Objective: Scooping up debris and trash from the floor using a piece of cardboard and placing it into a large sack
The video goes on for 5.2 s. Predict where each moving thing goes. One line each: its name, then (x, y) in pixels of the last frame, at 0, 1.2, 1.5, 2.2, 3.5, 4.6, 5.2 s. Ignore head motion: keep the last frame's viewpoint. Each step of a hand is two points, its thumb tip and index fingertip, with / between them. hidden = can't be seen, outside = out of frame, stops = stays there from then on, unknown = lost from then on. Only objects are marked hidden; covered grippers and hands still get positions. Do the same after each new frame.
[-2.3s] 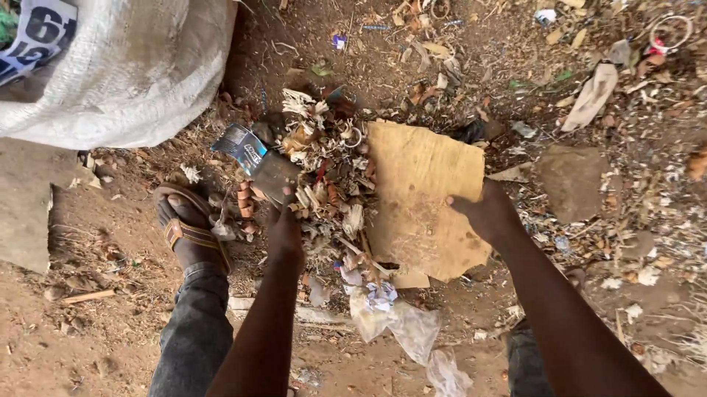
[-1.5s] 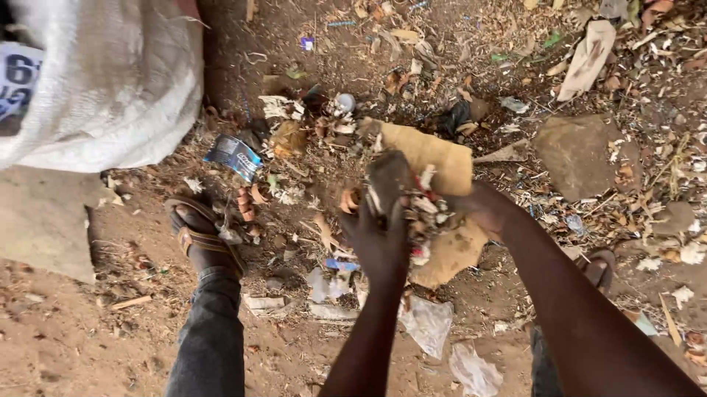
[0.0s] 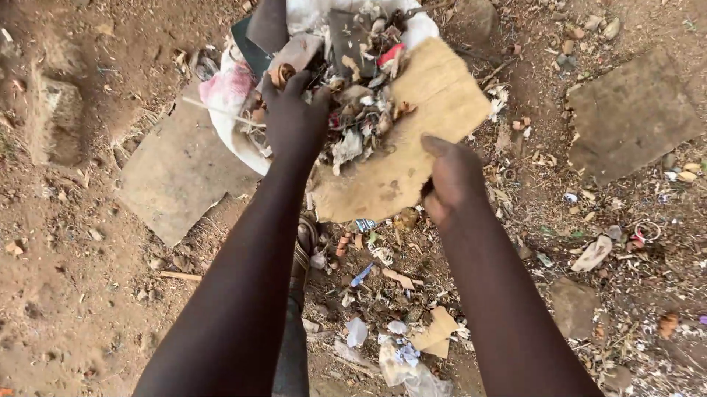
tan cardboard sheet: (407, 138) (404, 387) (435, 327) (394, 307) (396, 252) (547, 229) (567, 293)
blue printed wrapper: (358, 210) (358, 210) (358, 210) (358, 210) hidden (422, 199) (412, 205)
small cardboard scrap: (437, 331) (437, 331) (474, 278) (474, 226) hidden hidden hidden
left hand: (327, 88)/(306, 74) (372, 380)/(370, 385) (394, 310)/(390, 315) (372, 279)/(358, 282) (353, 329)/(345, 327) (465, 211)/(445, 190) (446, 206)/(421, 178)
right hand: (418, 140)/(418, 138) (409, 396)/(409, 386) (441, 338)/(442, 335) (406, 317)/(405, 309) (414, 251)/(421, 251) (535, 255)/(533, 251) (589, 319)/(580, 319)

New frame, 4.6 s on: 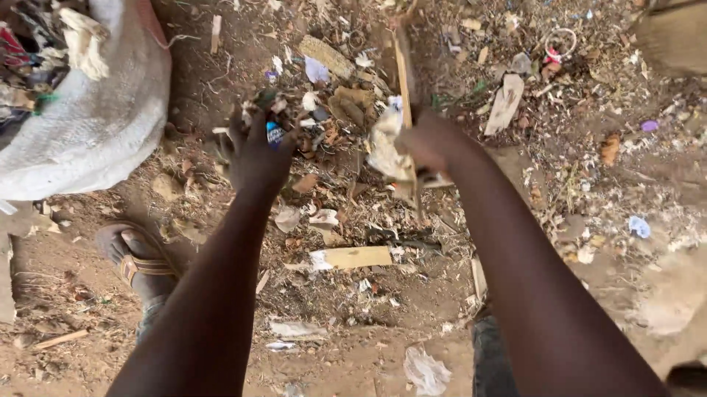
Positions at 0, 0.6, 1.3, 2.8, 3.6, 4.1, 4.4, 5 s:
tan cardboard sheet: (407, 110) (479, 176) (473, 215) (422, 241) outside outside outside hidden
clump of husks and dirt: (351, 108) (351, 108) (351, 108) (400, 186) outside outside outside outside
blue printed wrapper: (273, 132) (267, 144) (266, 142) (386, 196) outside outside outside outside
crumpled clear plastic bag: (389, 146) (389, 146) (389, 146) (444, 187) outside outside outside outside
small cardboard scrap: hidden hidden hidden (440, 130) outside outside outside outside
left hand: (297, 131)/(265, 112) (275, 134)/(224, 108) (283, 121)/(236, 108) (438, 200)/(399, 186) unknown
right hand: (399, 155)/(405, 147) (508, 200)/(502, 200) (496, 228)/(499, 217) (444, 251)/(436, 238) outside outside outside/(94, 180) unknown

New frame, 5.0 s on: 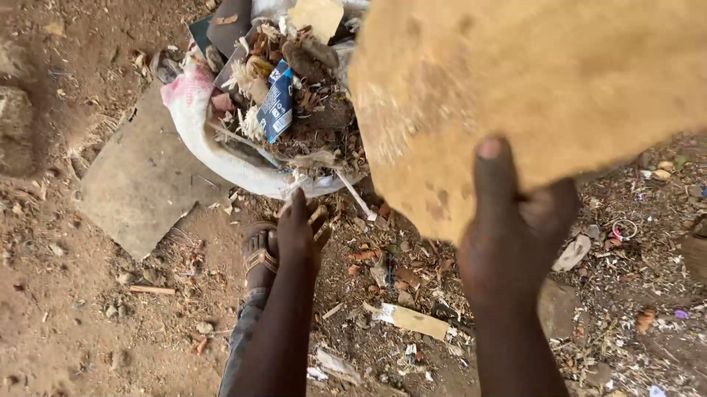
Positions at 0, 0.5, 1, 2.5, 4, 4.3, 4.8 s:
tan cardboard sheet: (508, 94) (275, 67) (518, 166) (442, 264) (481, 327) (474, 242) (409, 367)
large white sack: (276, 99) (285, 112) (269, 109) stops
left hand: (296, 191)/(309, 199) (255, 233)/(267, 233) (284, 235)/(290, 239) (401, 293)/(401, 297) (452, 337)/(450, 352) (447, 251)/(446, 265) (375, 387)/outside
right hand: (490, 146)/(487, 225) (304, 144)/(318, 131) (536, 224)/(532, 243) (447, 299)/(439, 283) (469, 357)/(463, 323) (465, 271)/(465, 239) outside/(397, 371)

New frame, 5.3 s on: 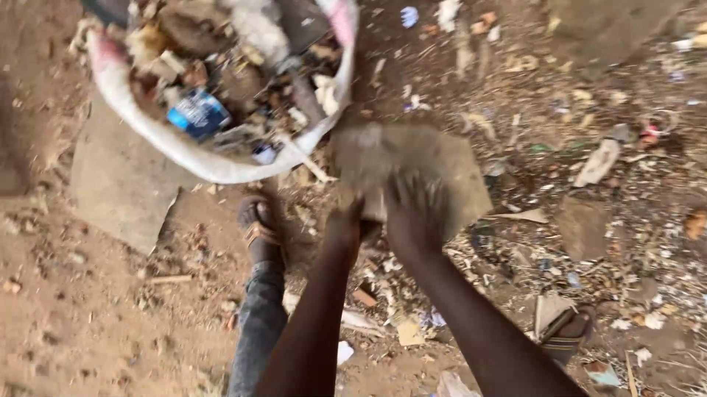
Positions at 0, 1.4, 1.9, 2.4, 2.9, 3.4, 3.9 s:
tan cardboard sheet: (409, 179) (452, 326) (453, 315) (608, 266) outside (577, 190) (518, 192)
left hand: (365, 195)/(375, 213) (411, 360)/(406, 326) (402, 318)/(405, 318) (568, 295)/(557, 297) (502, 261)/(486, 276) (494, 230)/(488, 246) (463, 234)/(464, 247)
right hand: (390, 206)/(389, 177) (444, 359)/(437, 325) (464, 331)/(473, 318) (627, 316)/(615, 269) outside (610, 221)/(595, 206) (535, 221)/(525, 221)

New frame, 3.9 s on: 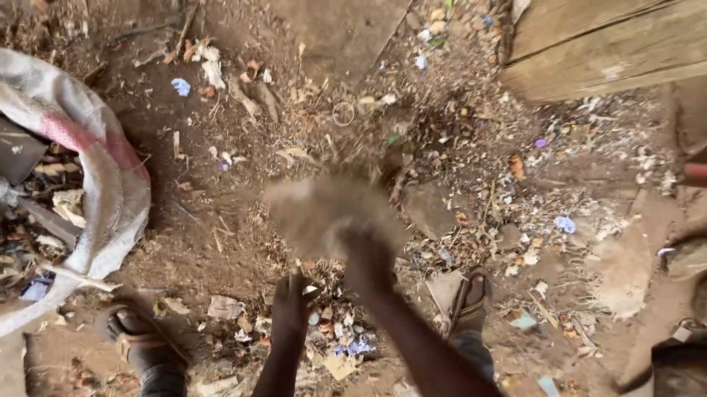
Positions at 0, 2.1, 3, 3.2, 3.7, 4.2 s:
tan cardboard sheet: (331, 215) (424, 359) (531, 238) (506, 276) (514, 258) (463, 314)
right hand: (357, 235)/(348, 238) (430, 390)/(432, 366) (527, 273)/(519, 254) (513, 301)/(496, 286) (493, 294)/(497, 272) (471, 366)/(469, 335)

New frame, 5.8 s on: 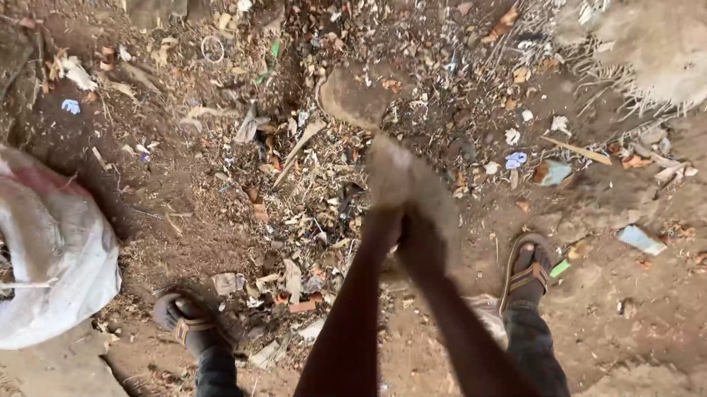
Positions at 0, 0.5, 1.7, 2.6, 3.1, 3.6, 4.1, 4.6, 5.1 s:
tan cardboard sheet: (411, 198) (443, 227) (576, 132) (452, 195) (449, 198) (315, 271) (393, 341) (504, 357) (377, 320)
thin pinkish plastic scrap: (486, 314) (486, 314) (486, 314) (486, 314) (486, 314) (486, 314) (486, 314) (486, 314) (438, 290)
left hand: (399, 236)/(398, 234) (441, 266)/(442, 257) (467, 255)/(461, 257) (385, 264)/(402, 274) (352, 277)/(370, 282) (239, 326)/(258, 320) (225, 350)/(227, 341) (304, 326)/(291, 322) (276, 256)/(251, 251)
right hand: (401, 240)/(401, 233) (447, 285)/(443, 255) (571, 196)/(580, 164) (468, 252)/(458, 212) (453, 268)/(447, 231) (344, 325)/(331, 288) (416, 369)/(423, 369) (501, 369)/(510, 361) (367, 349)/(385, 326)

